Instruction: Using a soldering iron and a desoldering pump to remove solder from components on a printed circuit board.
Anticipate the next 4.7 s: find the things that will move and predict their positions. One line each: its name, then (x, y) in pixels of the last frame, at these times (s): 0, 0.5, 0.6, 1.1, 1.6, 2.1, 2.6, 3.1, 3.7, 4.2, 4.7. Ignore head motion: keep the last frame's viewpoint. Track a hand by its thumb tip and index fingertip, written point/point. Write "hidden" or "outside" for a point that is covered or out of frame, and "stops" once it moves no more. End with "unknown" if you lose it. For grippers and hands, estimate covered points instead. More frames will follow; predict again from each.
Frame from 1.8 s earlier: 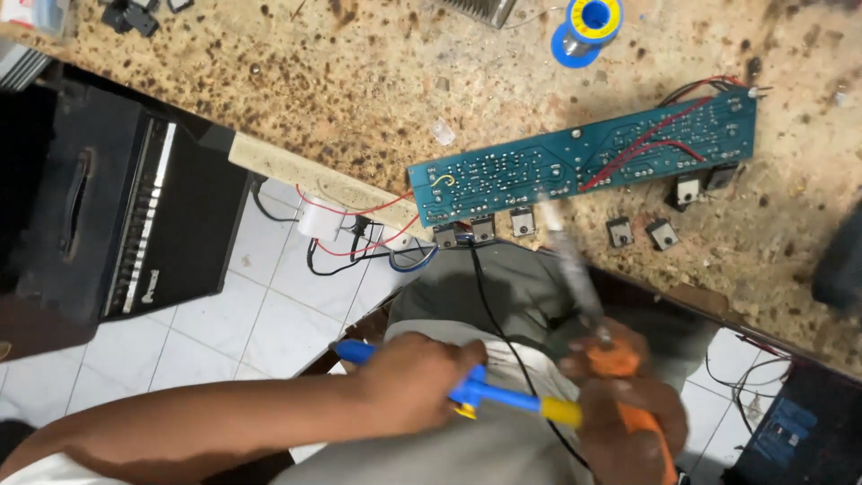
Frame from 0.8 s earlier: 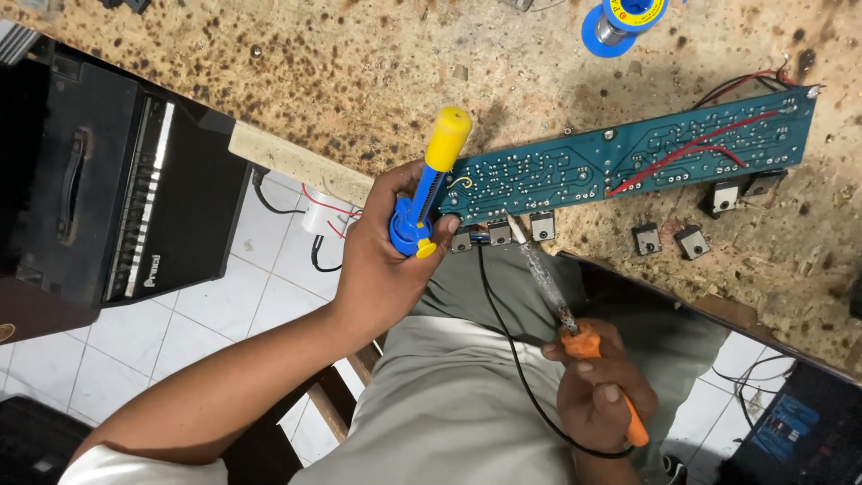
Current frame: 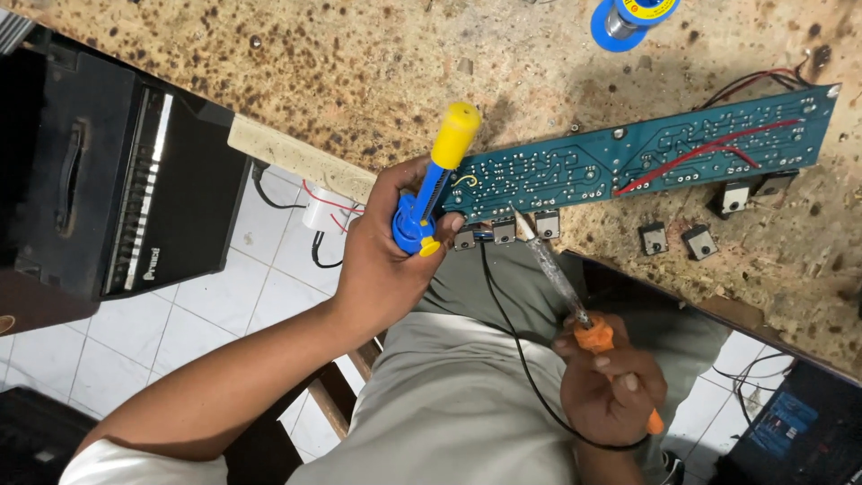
blue and yellow desoldering pump: (419, 218) (420, 218) (421, 217) (421, 218) (422, 217) (421, 217) (422, 218) (367, 248) (313, 198) (306, 196) (297, 190)
orange-handled soldering iron: (589, 327) (580, 327) (580, 327) (579, 327) (573, 332) (565, 332) (579, 321) (577, 326) stops
left hand: (456, 218)/(435, 165) (458, 217)/(436, 167) (457, 217)/(437, 168) (458, 218)/(437, 167) (459, 216)/(432, 170) (460, 218)/(431, 170) (458, 217)/(432, 174) (434, 298)/(403, 211) (284, 266)/(333, 147) (266, 267)/(320, 147) (257, 256)/(299, 135)
right hand: (625, 376)/(596, 367) (614, 372)/(584, 367) (614, 370)/(588, 366) (611, 371)/(588, 369) (601, 378)/(572, 372) (588, 387)/(556, 374) (609, 364)/(584, 368) (612, 373)/(582, 371) (615, 376)/(588, 369) (606, 384)/(574, 376) (609, 385)/(579, 377)

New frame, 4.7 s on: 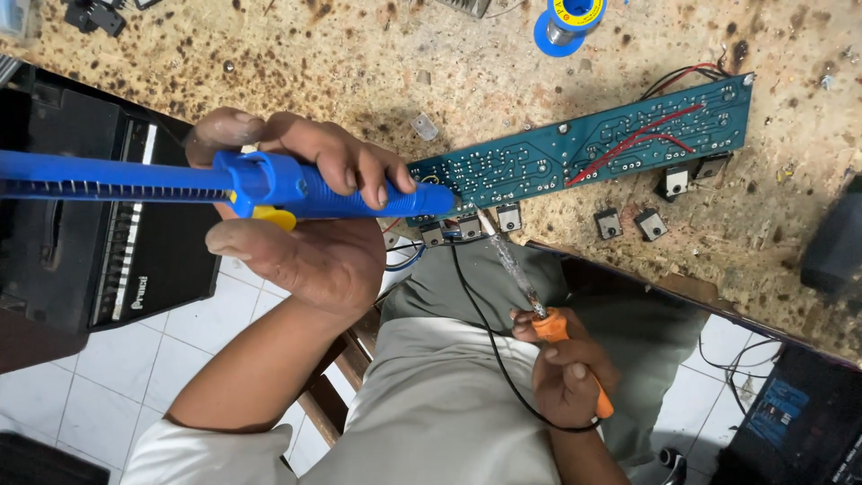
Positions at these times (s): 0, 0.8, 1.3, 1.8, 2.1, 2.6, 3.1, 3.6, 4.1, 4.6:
blue and yellow desoldering pump: (249, 183) (276, 194) (352, 260) (280, 300) (436, 418) (445, 448) (450, 411) (375, 225) (386, 216) (387, 211)
orange-handled soldering iron: (544, 318) (539, 316) (540, 319) (634, 398) (705, 421) (517, 478) (522, 399) (561, 337) (558, 319) (562, 314)
left hand: (213, 238)/(251, 138) (255, 261)/(283, 153) (356, 242)/(366, 223) (407, 343)/(336, 246) (425, 450)/(434, 394) (432, 445)/(452, 415) (449, 426)/(468, 381) (411, 219)/(376, 178) (417, 211)/(392, 166) (418, 209)/(395, 165)
right hand: (575, 366)/(549, 361) (569, 363)/(544, 359) (567, 364)/(539, 358) (650, 473)/(626, 445) outside/(692, 483) outside (531, 480)/(523, 461) (590, 390)/(564, 375) (586, 365)/(563, 358) (594, 356)/(570, 351)

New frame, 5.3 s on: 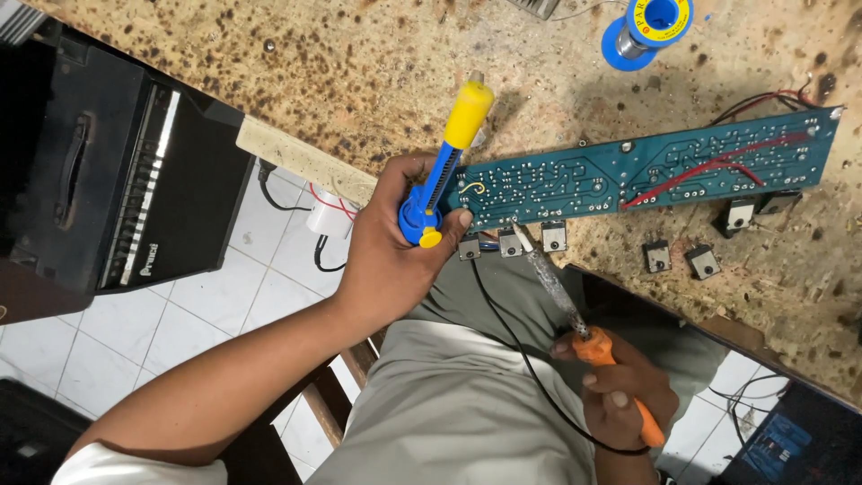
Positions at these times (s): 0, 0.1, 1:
orange-handled soldering iron: (589, 339) (586, 342) (597, 274)
right hand: (618, 390)/(594, 384) (615, 400)/(582, 386) (543, 328)/(559, 311)

